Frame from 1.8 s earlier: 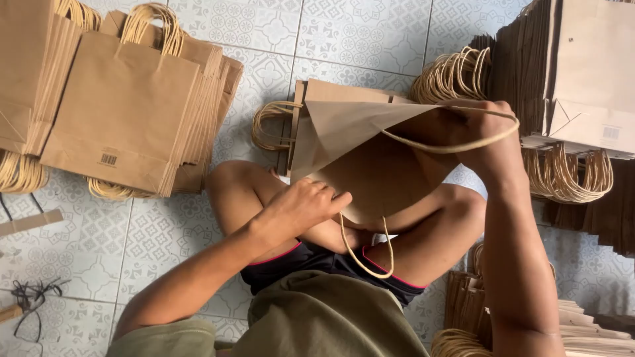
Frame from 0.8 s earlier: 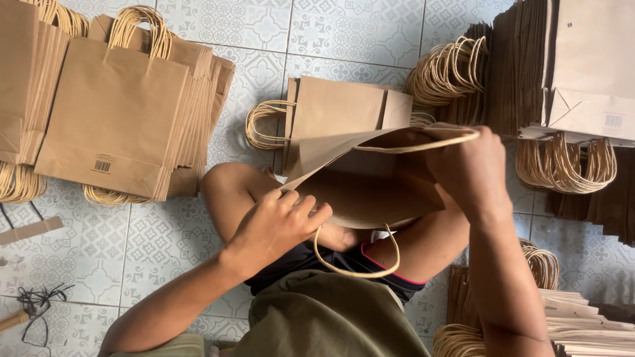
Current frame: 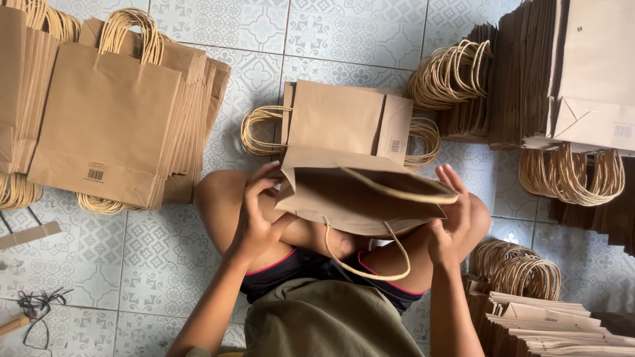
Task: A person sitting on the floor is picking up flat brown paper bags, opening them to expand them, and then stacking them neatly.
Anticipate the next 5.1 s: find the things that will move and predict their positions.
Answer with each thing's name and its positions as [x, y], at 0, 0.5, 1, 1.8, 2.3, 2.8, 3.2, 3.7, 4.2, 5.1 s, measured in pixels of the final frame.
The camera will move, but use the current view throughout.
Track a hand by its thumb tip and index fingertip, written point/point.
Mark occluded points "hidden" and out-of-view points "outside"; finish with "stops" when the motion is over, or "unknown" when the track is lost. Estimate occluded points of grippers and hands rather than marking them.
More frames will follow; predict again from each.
brown paper bag with handles: [359, 190] [360, 150] [304, 141] [335, 172] [347, 127] [346, 130] [345, 133] [333, 155] stops
brown paper bag with handles: [105, 124] [105, 124] [105, 124] [105, 124] [105, 124] [105, 124] [105, 124] [105, 124] [105, 124] [148, 138]
left hand: [303, 212]/[275, 184] [307, 162]/[301, 151] [254, 153]/[241, 140] [222, 143]/[225, 136] [265, 111]/[249, 95] [299, 131]/[288, 119] [298, 134]/[288, 122] [205, 156]/[204, 143] [111, 224]/[101, 216] [168, 223]/[153, 204]
right hand: [430, 222]/[444, 180] [398, 160]/[423, 152] [438, 191]/[395, 154] [395, 194]/[408, 171] [402, 126]/[417, 122] [377, 135]/[407, 122] [377, 136]/[408, 122] [329, 120]/[338, 109] [170, 109]/[172, 73] [213, 76]/[210, 73]

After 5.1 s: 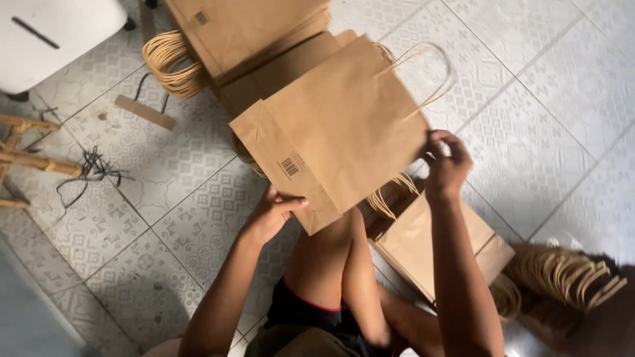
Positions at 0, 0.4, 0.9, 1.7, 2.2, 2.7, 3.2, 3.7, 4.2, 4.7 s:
brown paper bag with handles: [332, 131] [473, 232] [534, 274] [469, 267] [498, 287] [528, 267] [474, 280] [490, 304] [488, 295] [500, 310]
left hand: [306, 205]/[298, 179] [435, 290]/[414, 298] [427, 303]/[435, 300] [413, 267]/[421, 264] [413, 280]/[412, 276] [442, 268]/[441, 233] [421, 255]/[433, 227] [494, 307]/[521, 291] [469, 284]/[468, 286] [494, 337]/[490, 336]
right hand: [433, 137]/[435, 135] [503, 293]/[521, 275] outside [501, 355]/outside [561, 335]/[562, 335] [572, 325]/[599, 329] [537, 330]/[558, 336] [527, 341]/[545, 348] [562, 350]/[544, 332] [551, 320]/[560, 326]

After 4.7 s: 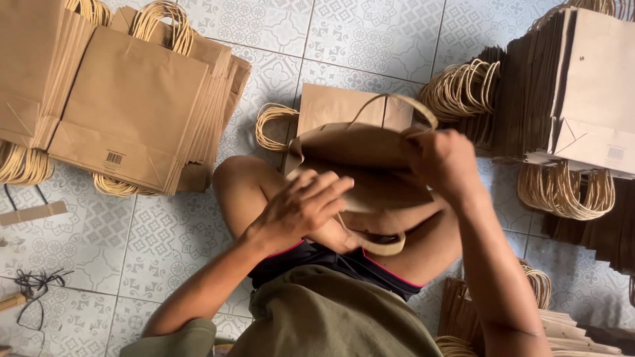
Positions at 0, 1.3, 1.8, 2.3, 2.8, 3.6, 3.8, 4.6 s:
brown paper bag with handles: [362, 169] [379, 175] [379, 161] [378, 163] [364, 137] [408, 142] [360, 154] [361, 202]
left hand: [339, 200]/[336, 202] [334, 204]/[349, 204] [332, 180]/[310, 153] [329, 161]/[318, 161] [319, 155]/[307, 158] [335, 194]/[333, 193] [292, 176]/[304, 188] [237, 157]/[263, 151]
right hand: [397, 147]/[412, 145] [417, 146]/[419, 138] [486, 193]/[479, 165] [424, 177]/[442, 177] [389, 169]/[397, 163] [395, 207]/[395, 184] [395, 214]/[399, 198] [408, 220]/[417, 224]

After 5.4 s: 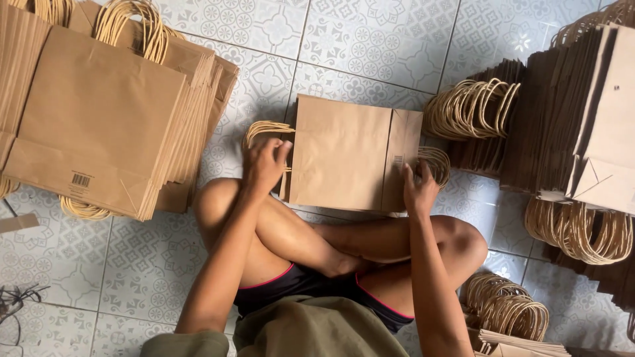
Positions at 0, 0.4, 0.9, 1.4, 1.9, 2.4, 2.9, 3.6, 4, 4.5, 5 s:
brown paper bag with handles: [354, 156] [354, 155] [341, 165] [437, 248] stops
brown paper bag with handles: [95, 119] [95, 119] [95, 119] [95, 119] [95, 119] [110, 156] [226, 146] [368, 195] [379, 187] [370, 188] [383, 186]
left hand: [290, 143]/[282, 144] [307, 158]/[287, 143] [302, 161]/[283, 143] [169, 211]/[157, 196] [110, 249]/[95, 240] [128, 241]/[119, 233] [267, 278]/[250, 245] [326, 236]/[331, 233] [328, 229]/[326, 219] [326, 239]/[312, 226] [318, 186]/[312, 181]
right hand: [403, 165]/[419, 160] [392, 171]/[412, 166] [387, 178]/[406, 171] [276, 141]/[279, 128] [174, 126]/[170, 92] [192, 120]/[184, 104] [323, 169]/[332, 131] [411, 252]/[418, 229] [364, 244]/[364, 247] [423, 247]/[424, 240] [432, 213]/[446, 189]

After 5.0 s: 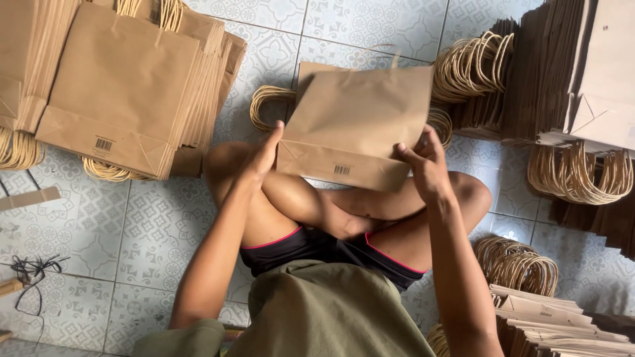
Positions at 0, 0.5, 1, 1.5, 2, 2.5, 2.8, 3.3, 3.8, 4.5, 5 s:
brown paper bag with handles: [355, 129] [392, 82] [365, 124] [370, 127] [368, 150] [370, 161] [371, 157] [382, 170] [384, 172] [382, 146] [364, 108]
left hand: [288, 118]/[288, 126] [298, 148]/[288, 113] [325, 124]/[297, 87] [329, 133]/[326, 134] [334, 163]/[330, 161] [334, 192]/[347, 190] [329, 208]/[340, 210] [332, 216]/[336, 211] [324, 206]/[284, 158] [319, 154]/[297, 122] [317, 140]/[301, 139]
right hand: [401, 146]/[412, 123] [446, 102]/[461, 87] [406, 129]/[420, 120] [448, 127]/[427, 131] [413, 142]/[414, 136] [436, 111]/[439, 119] [453, 99]/[453, 92] [452, 131]/[442, 112] [500, 181]/[519, 156] [431, 163]/[459, 161] [383, 151]/[396, 139]

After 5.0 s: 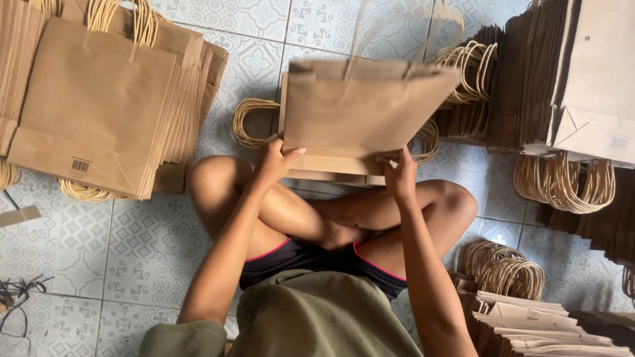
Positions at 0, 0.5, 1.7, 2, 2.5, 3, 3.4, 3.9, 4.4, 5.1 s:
brown paper bag with handles: [355, 117] [319, 118] [354, 166] [348, 119] [343, 121] [342, 122] [345, 128] stops
brown paper bag with handles: [93, 105] [93, 105] [93, 105] [93, 105] [93, 105] [93, 105] [93, 105] [93, 105] [104, 124] [133, 139]
left hand: [308, 151]/[292, 150] [280, 138]/[266, 128] [228, 127]/[239, 117] [233, 105]/[226, 95] [292, 135]/[281, 120] [293, 134]/[281, 119] [228, 150]/[222, 131] [104, 220]/[86, 210] [119, 207]/[107, 203] [186, 219]/[157, 191]
right hand: [375, 160]/[388, 148] [441, 177]/[397, 156] [416, 176]/[435, 159] [411, 123]/[425, 108] [385, 135]/[404, 123] [384, 137]/[403, 127] [335, 105]/[340, 89] [166, 81]/[154, 45] [160, 84]/[155, 58] [203, 142]/[214, 134]

